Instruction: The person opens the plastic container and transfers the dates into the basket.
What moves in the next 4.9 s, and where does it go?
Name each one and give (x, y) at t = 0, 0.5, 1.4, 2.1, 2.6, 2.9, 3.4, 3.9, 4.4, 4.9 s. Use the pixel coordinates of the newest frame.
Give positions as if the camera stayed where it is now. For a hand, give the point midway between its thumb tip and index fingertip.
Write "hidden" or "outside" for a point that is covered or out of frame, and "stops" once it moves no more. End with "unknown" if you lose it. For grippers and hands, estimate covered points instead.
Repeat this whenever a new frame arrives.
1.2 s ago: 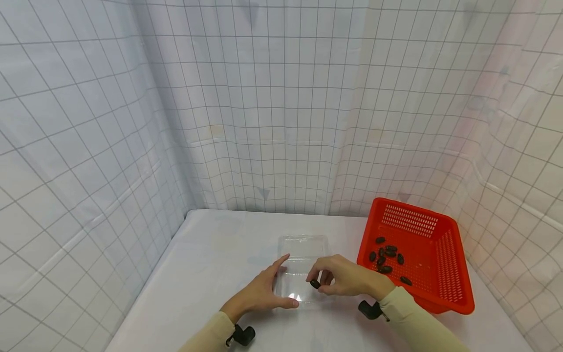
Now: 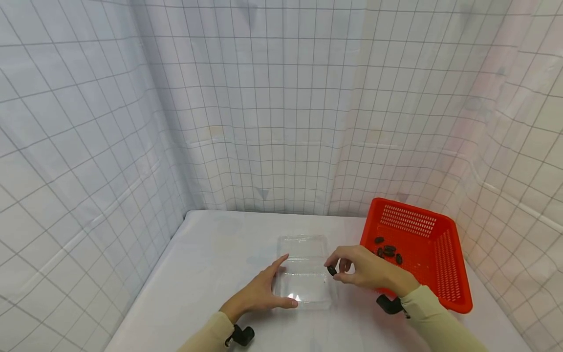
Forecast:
dark brown date: (332, 271) (346, 262) (370, 256) (386, 255) (399, 254) (409, 252) (418, 251) (419, 269) (419, 269) hidden
right hand: (320, 273) (335, 265) (360, 259) (378, 257) (388, 258) (396, 256) (405, 255) (407, 256) (404, 256) (388, 259)

